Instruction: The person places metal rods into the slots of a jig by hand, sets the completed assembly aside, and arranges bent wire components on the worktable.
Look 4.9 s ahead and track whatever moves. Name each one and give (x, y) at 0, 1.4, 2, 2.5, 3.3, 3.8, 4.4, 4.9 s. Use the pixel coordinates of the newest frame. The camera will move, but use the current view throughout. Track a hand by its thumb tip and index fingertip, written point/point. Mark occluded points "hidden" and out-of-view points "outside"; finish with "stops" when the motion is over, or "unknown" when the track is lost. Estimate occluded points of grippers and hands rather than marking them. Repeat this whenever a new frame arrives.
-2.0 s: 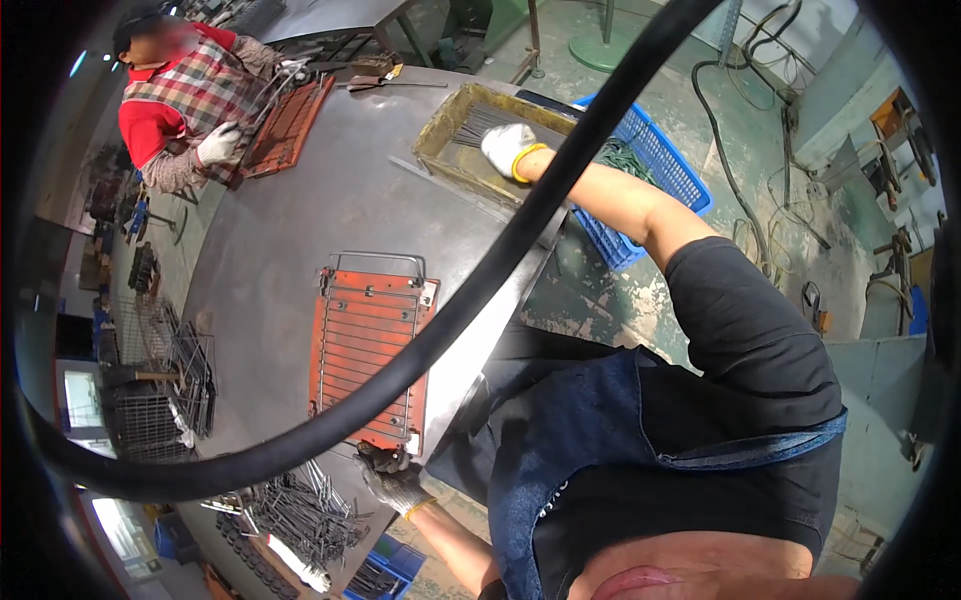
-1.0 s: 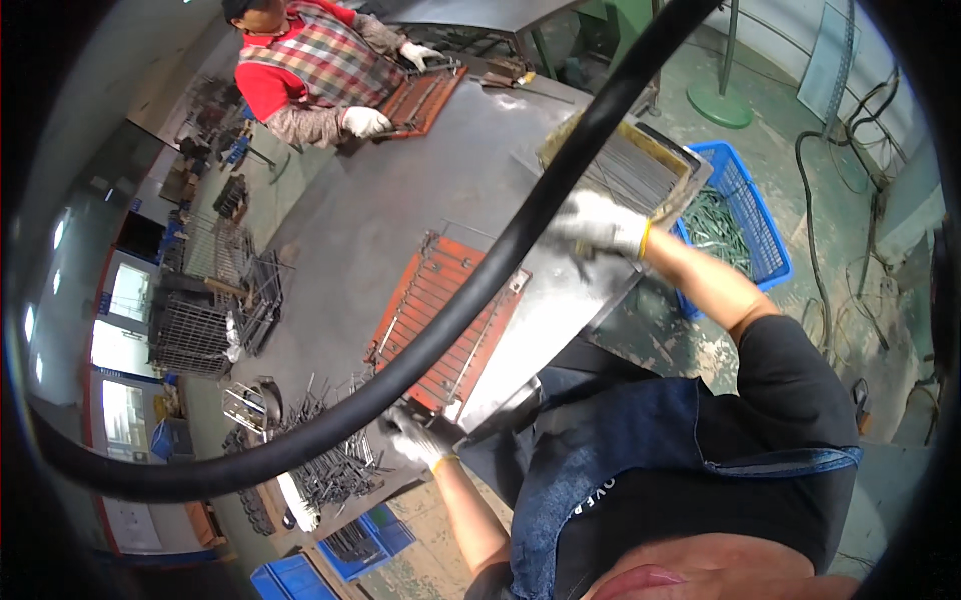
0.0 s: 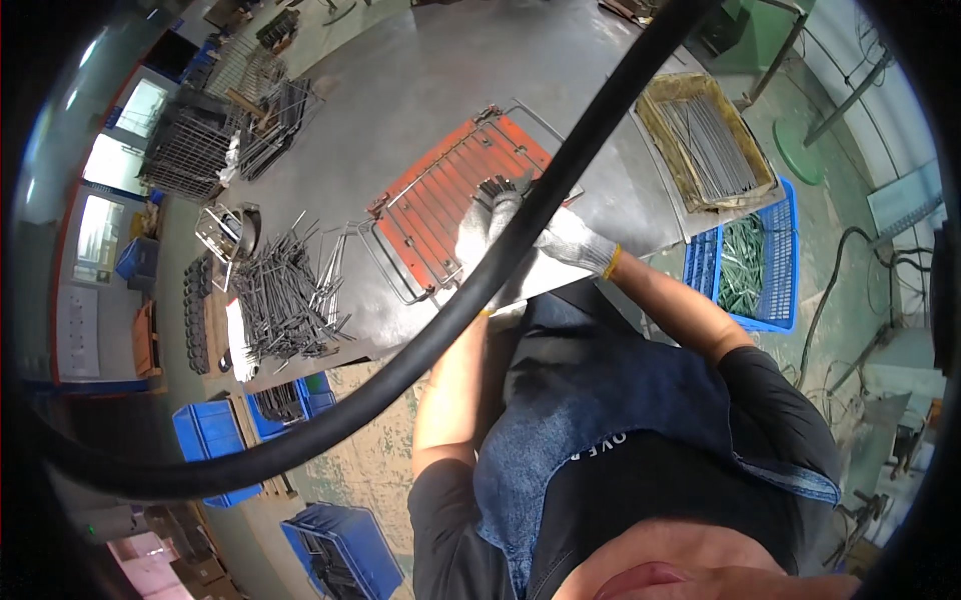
bundle of straight metal rods: (514, 213) (498, 201) (498, 176) (506, 187) (469, 203) (456, 217) stops
left hand: (512, 196)/(515, 196) (497, 174)/(508, 174) (496, 160)/(494, 171) (523, 160)/(512, 137) (501, 187)/(498, 156) (479, 204)/(474, 174) (463, 230)/(456, 196) (470, 220)/(452, 187)
right hand: (522, 233)/(517, 222) (532, 237)/(519, 242) (516, 184)/(497, 194) (544, 218)/(538, 208) (565, 157)/(567, 143) (574, 167)/(569, 146) (566, 162)/(568, 145) (567, 154)/(566, 142)

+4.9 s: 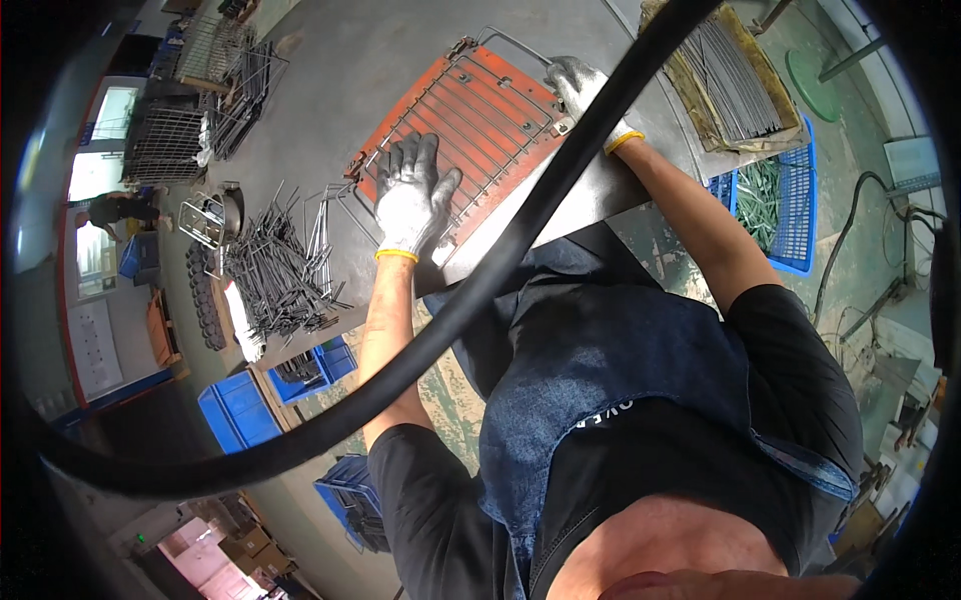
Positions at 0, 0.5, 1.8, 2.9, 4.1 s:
left hand: (449, 170)/(425, 136) (442, 182)/(422, 142) (458, 212)/(423, 167) (379, 122)/(363, 130) (275, 257)/(280, 260)
right hand: (554, 82)/(552, 68) (555, 95)/(552, 71) (562, 97)/(556, 70) (564, 97)/(558, 73) (717, 65)/(724, 51)

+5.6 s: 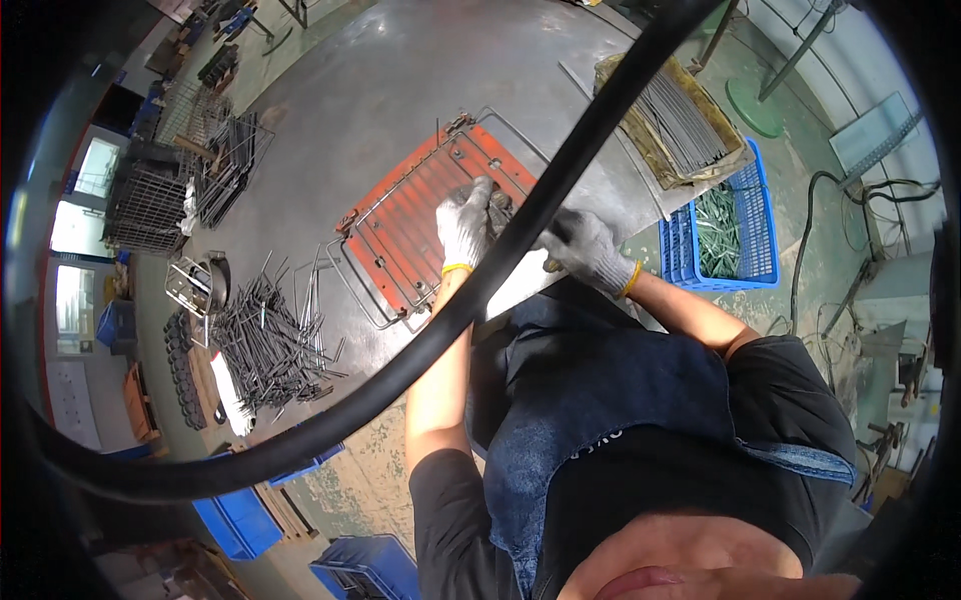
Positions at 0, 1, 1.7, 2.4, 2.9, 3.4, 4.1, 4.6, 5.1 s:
left hand: (481, 180)/(486, 184) (501, 169)/(481, 152) (273, 312)/(277, 326) (258, 301)/(268, 299) (413, 260)/(418, 261) (411, 254)/(391, 226) (408, 251)/(388, 223) (409, 254)/(394, 229) (403, 260)/(392, 230)
right hand: (529, 234)/(526, 227) (535, 200)/(531, 167) (553, 174)/(543, 159) (560, 163)/(553, 146) (444, 306)/(430, 281) (454, 311)/(424, 293) (435, 315)/(424, 293) (428, 320)/(422, 300) (409, 329)/(399, 314)

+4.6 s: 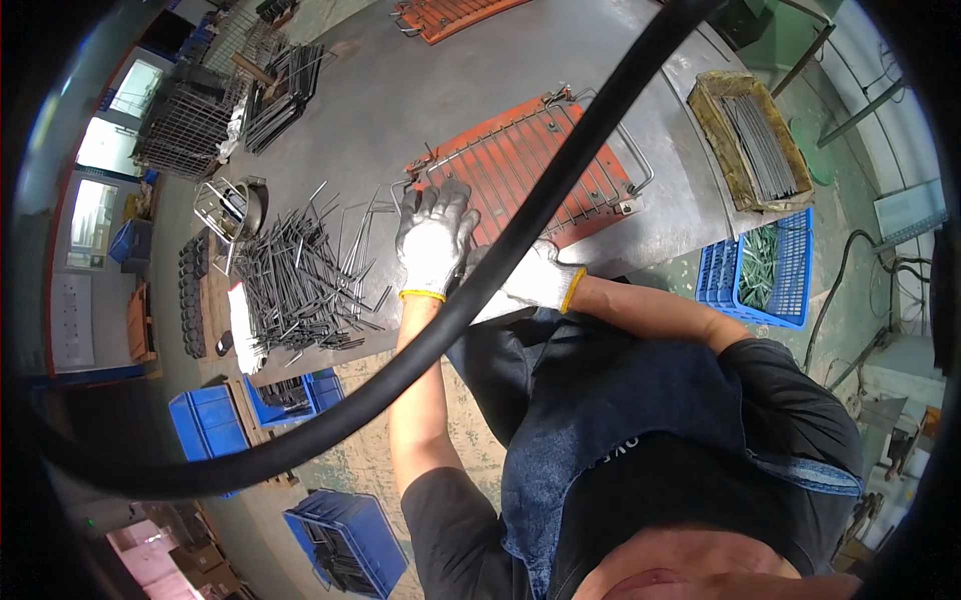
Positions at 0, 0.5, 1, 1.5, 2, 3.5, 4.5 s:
red-orange slotted jig with wire frame: (522, 175) (522, 175) (522, 175) (531, 188) (525, 152) hidden outside
bundle of straight metal rods: (520, 175) (520, 175) (520, 175) (532, 188) (522, 154) hidden hidden
left hand: (476, 217)/(464, 187) (466, 222)/(460, 188) (464, 216)/(461, 191) (419, 247)/(419, 247) (503, 256)/(516, 271) outside (475, 376)/(432, 354)
right hand: (483, 288)/(479, 266) (463, 294)/(453, 276) (485, 283)/(472, 269) (659, 230)/(654, 223) (635, 241)/(630, 223) (505, 201)/(498, 195) (544, 253)/(523, 228)

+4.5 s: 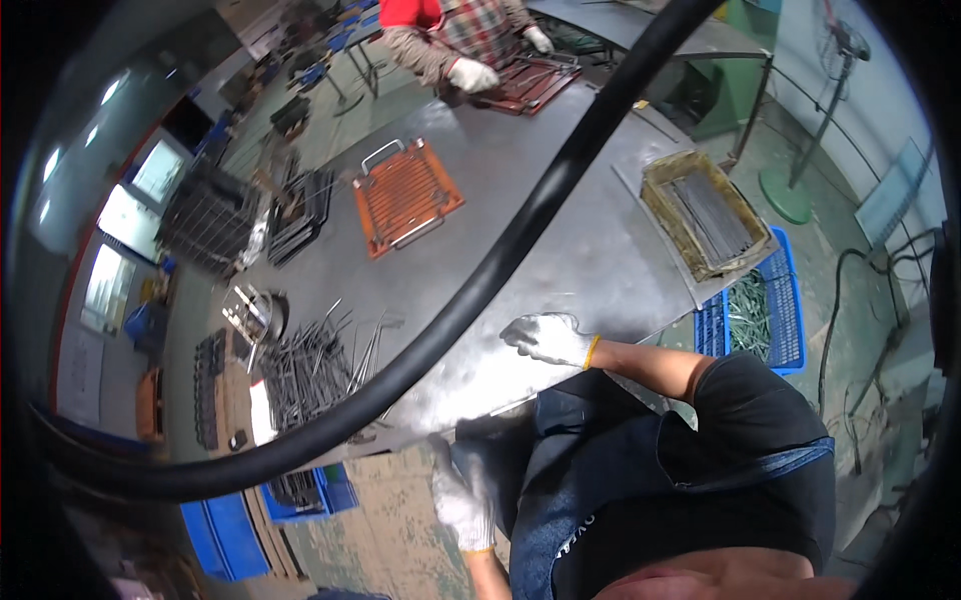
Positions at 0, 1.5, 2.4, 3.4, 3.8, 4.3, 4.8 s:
orange slotted jig with wire frame: (407, 196) (496, 270) (499, 301) stops
bundle of straight metal rods: hidden hidden (675, 196) (704, 186) (702, 183) (694, 188) (619, 233)
left hand: (467, 459)/(429, 441) (430, 355)/(412, 341) (426, 360)/(395, 344) (412, 350)/(389, 338) (398, 358)/(382, 340) (441, 336)/(414, 322) (547, 310)/(520, 277)
right hand: (527, 352)/(506, 333) (460, 381)/(454, 360) (676, 220)/(680, 216) (699, 190)/(702, 199) (697, 185)/(701, 192) (691, 192)/(700, 199) (627, 265)/(611, 260)

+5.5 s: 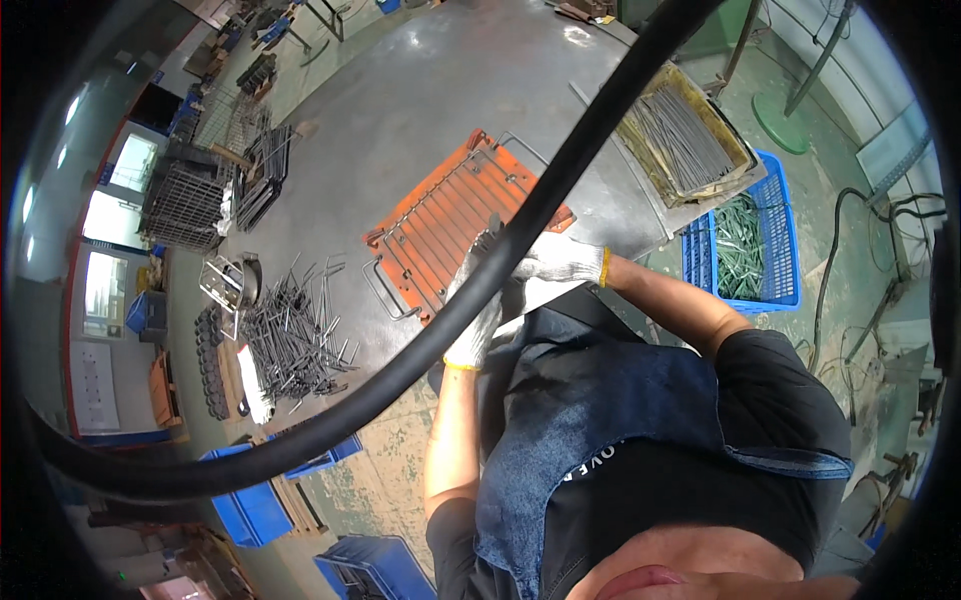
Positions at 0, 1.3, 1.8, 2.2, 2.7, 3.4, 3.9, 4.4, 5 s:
bundle of straight metal rods: (500, 243) (481, 196) (477, 204) (493, 215) (485, 226) (490, 215) (469, 223) (456, 235) (449, 242)
left hand: (495, 264)/(493, 246) (479, 196)/(493, 195) (490, 189)/(462, 177) (506, 194)/(489, 163) (493, 216)/(491, 188) (527, 210)/(516, 176) (488, 227)/(483, 192) (477, 235)/(468, 201) (463, 248)/(454, 217)
right hand: (509, 268)/(504, 259) (504, 222)/(488, 227) (500, 219)/(489, 233) (520, 288)/(510, 286) (553, 182)/(559, 165) (550, 177)/(553, 165) (549, 181)/(549, 178) (548, 172)/(546, 168) (562, 192)/(550, 167)

